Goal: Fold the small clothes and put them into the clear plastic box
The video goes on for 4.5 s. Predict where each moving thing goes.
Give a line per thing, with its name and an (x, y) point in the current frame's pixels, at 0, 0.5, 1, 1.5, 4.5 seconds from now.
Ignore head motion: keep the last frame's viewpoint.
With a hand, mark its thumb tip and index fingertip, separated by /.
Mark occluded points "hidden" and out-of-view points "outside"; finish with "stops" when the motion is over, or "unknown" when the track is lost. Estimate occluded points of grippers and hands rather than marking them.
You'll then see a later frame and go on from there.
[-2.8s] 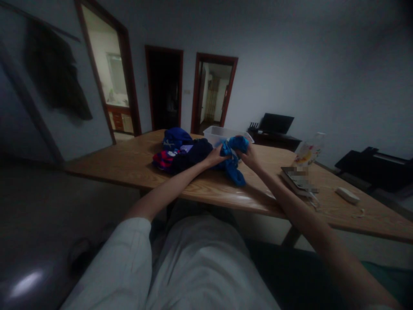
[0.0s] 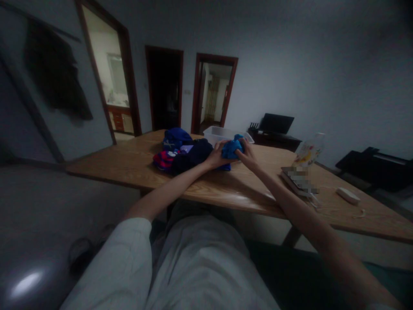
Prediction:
left hand: (235, 161)/(231, 141) (236, 165)/(229, 139) (230, 150)/(226, 142) (221, 143)/(223, 145) (224, 153)/(226, 154)
right hand: (235, 150)/(234, 143) (233, 153)/(231, 146) (234, 149)/(231, 139) (232, 149)/(237, 131) (221, 161)/(219, 156)

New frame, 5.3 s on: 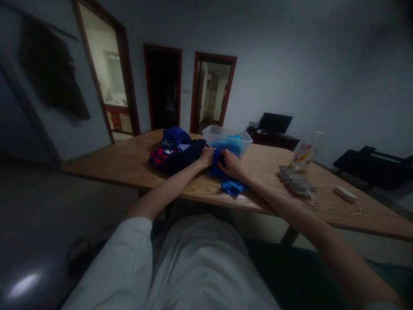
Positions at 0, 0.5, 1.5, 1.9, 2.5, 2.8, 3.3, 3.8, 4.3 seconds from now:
left hand: (216, 155)/(216, 158) (219, 155)/(220, 156) (226, 151)/(224, 148) (227, 151)/(225, 150) stops
right hand: (217, 161)/(218, 157) (222, 158)/(221, 157) (226, 154)/(227, 155) (226, 155)/(227, 155) stops

